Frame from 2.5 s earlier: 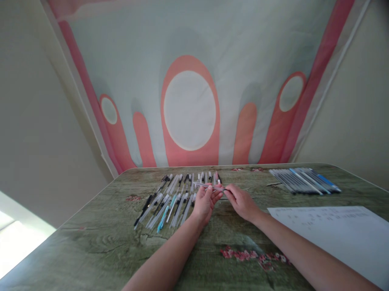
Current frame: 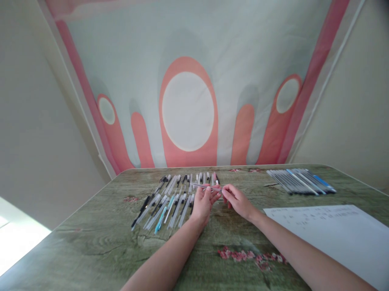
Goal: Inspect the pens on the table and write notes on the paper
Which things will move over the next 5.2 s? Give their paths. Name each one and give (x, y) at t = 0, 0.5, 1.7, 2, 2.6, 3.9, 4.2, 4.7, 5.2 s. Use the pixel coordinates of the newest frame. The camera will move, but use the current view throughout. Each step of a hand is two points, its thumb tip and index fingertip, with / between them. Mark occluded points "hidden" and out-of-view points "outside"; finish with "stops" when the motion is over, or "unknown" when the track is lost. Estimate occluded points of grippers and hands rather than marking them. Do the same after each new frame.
clear gel pen with dark end: (210, 188) (211, 188) (232, 186) (266, 170) (300, 202) stops
left hand: (210, 188)/(209, 187) (210, 188)/(209, 187) (229, 195)/(237, 201) (248, 219)/(250, 223) (244, 215)/(246, 217) stops
right hand: (224, 191)/(223, 195) (225, 191)/(224, 198) (231, 183)/(224, 179) (255, 175)/(251, 177) (285, 206)/(287, 210) stops

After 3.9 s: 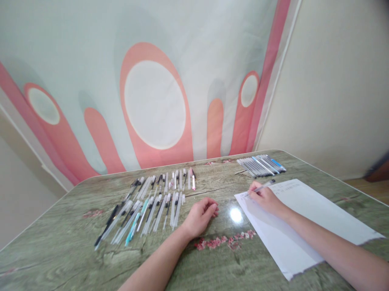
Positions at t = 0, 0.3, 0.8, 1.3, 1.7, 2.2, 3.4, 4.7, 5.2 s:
clear gel pen with dark end: (261, 188) (263, 187) (262, 187) (261, 187) (266, 185) (223, 184) (217, 187) (211, 195) (212, 194)
left hand: (216, 206)/(218, 208) (215, 206)/(217, 208) (216, 206)/(218, 208) (216, 207)/(218, 208) (216, 208)/(218, 210) (210, 207)/(212, 204) (194, 200)/(196, 197) (197, 195)/(195, 194) (198, 195)/(196, 195)
right hand: (250, 193)/(252, 195) (250, 193)/(253, 196) (250, 193)/(252, 196) (251, 193)/(253, 196) (251, 190)/(253, 194) (213, 184)/(210, 184) (212, 182)/(205, 185) (201, 194)/(198, 195) (202, 193)/(199, 195)

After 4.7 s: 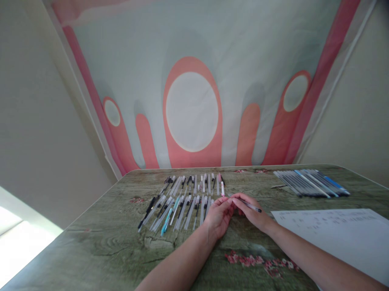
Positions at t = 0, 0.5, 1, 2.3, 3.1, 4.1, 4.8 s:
clear gel pen with dark end: (246, 204) (247, 203) (253, 201) (253, 190) (254, 191) (253, 194) (259, 194)
left hand: (230, 201)/(227, 200) (232, 201)/(229, 200) (229, 200)/(228, 199) (231, 194)/(226, 193) (231, 195)/(227, 193) (231, 195)/(226, 194) (218, 185)/(215, 188)
right hand: (235, 200)/(231, 200) (236, 200)/(232, 201) (243, 194)/(234, 191) (243, 191)/(240, 193) (243, 191)/(239, 193) (241, 193)/(236, 192) (248, 187)/(243, 186)

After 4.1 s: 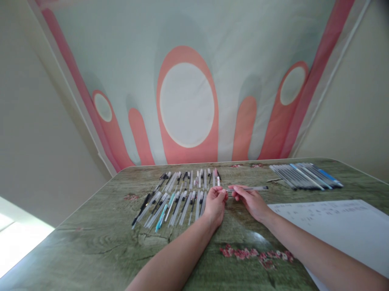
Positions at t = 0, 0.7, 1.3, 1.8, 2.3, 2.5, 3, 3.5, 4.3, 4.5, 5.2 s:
clear gel pen with dark end: (249, 188) (254, 188) (253, 187) (251, 186) (249, 186) (249, 186) (248, 187) (245, 188) (234, 189) stops
translucent pen cap: (207, 198) (207, 198) (208, 198) (222, 187) (223, 189) (223, 190) (226, 190) (229, 191) (221, 192) stops
left hand: (226, 190)/(221, 189) (213, 180)/(209, 183) (208, 202)/(213, 197) (227, 191)/(223, 185) (227, 191)/(222, 188) (227, 191)/(222, 189) (228, 192)/(226, 188) (230, 193)/(228, 190) (227, 193)/(226, 191) stops
right hand: (236, 188)/(231, 187) (244, 182)/(238, 180) (244, 183)/(237, 182) (243, 183)/(241, 183) (243, 183)/(242, 185) (243, 184)/(242, 185) (241, 184)/(240, 187) (240, 186)/(237, 189) (250, 181)/(243, 185) (248, 182)/(241, 186) (245, 184)/(238, 188)

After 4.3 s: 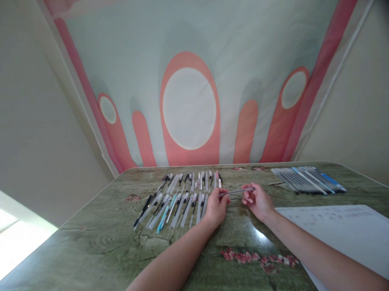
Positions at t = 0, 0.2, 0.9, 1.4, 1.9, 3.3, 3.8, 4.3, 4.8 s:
clear gel pen with dark end: (236, 192) (233, 192) (232, 193) (235, 183) (258, 169) (280, 172) (282, 172) (274, 179) (274, 179)
translucent pen cap: (223, 195) (222, 195) (221, 194) (218, 187) (233, 167) (271, 168) (272, 168) (270, 171) (270, 171)
left hand: (229, 196)/(228, 194) (230, 195)/(227, 193) (229, 195)/(225, 194) (224, 189)/(219, 186) (229, 192)/(211, 177) (240, 214)/(243, 198) (240, 214)/(245, 200) (242, 218)/(247, 211) (203, 193)/(204, 191)
right hand: (252, 184)/(245, 188) (250, 185)/(243, 188) (247, 187)/(239, 191) (244, 182)/(239, 184) (261, 183)/(264, 189) (290, 186)/(288, 187) (294, 184)/(292, 186) (284, 183)/(289, 185) (256, 186)/(260, 189)

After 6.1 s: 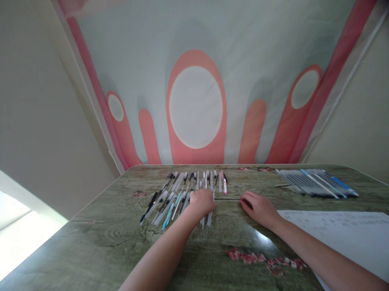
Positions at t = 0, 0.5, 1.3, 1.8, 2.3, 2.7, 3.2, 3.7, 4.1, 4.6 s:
translucent pen barrel: (211, 211) (209, 183) (204, 184) (204, 184) (202, 183) (197, 180) (196, 178) (197, 179) (204, 181) (211, 182)
thin pen refill with black end: (206, 209) (206, 209) (206, 210) (209, 212) (213, 214) (215, 215) (227, 201) (228, 190) (230, 188) (237, 179)
left hand: (214, 204)/(210, 201) (209, 179)/(211, 184) (206, 179)/(207, 181) (204, 179)/(206, 181) (203, 178)/(204, 180) (197, 176)/(199, 179) (198, 177)/(198, 179) (198, 177)/(200, 180) (206, 178)/(207, 181) (211, 181)/(210, 182)
right hand: (243, 201)/(242, 204) (228, 212)/(226, 214) (214, 218)/(208, 216) (212, 229)/(215, 227) (216, 236)/(220, 234) (221, 219)/(216, 215) (229, 202)/(223, 202) (231, 192)/(226, 190) (232, 191)/(228, 188) (241, 186)/(244, 171)

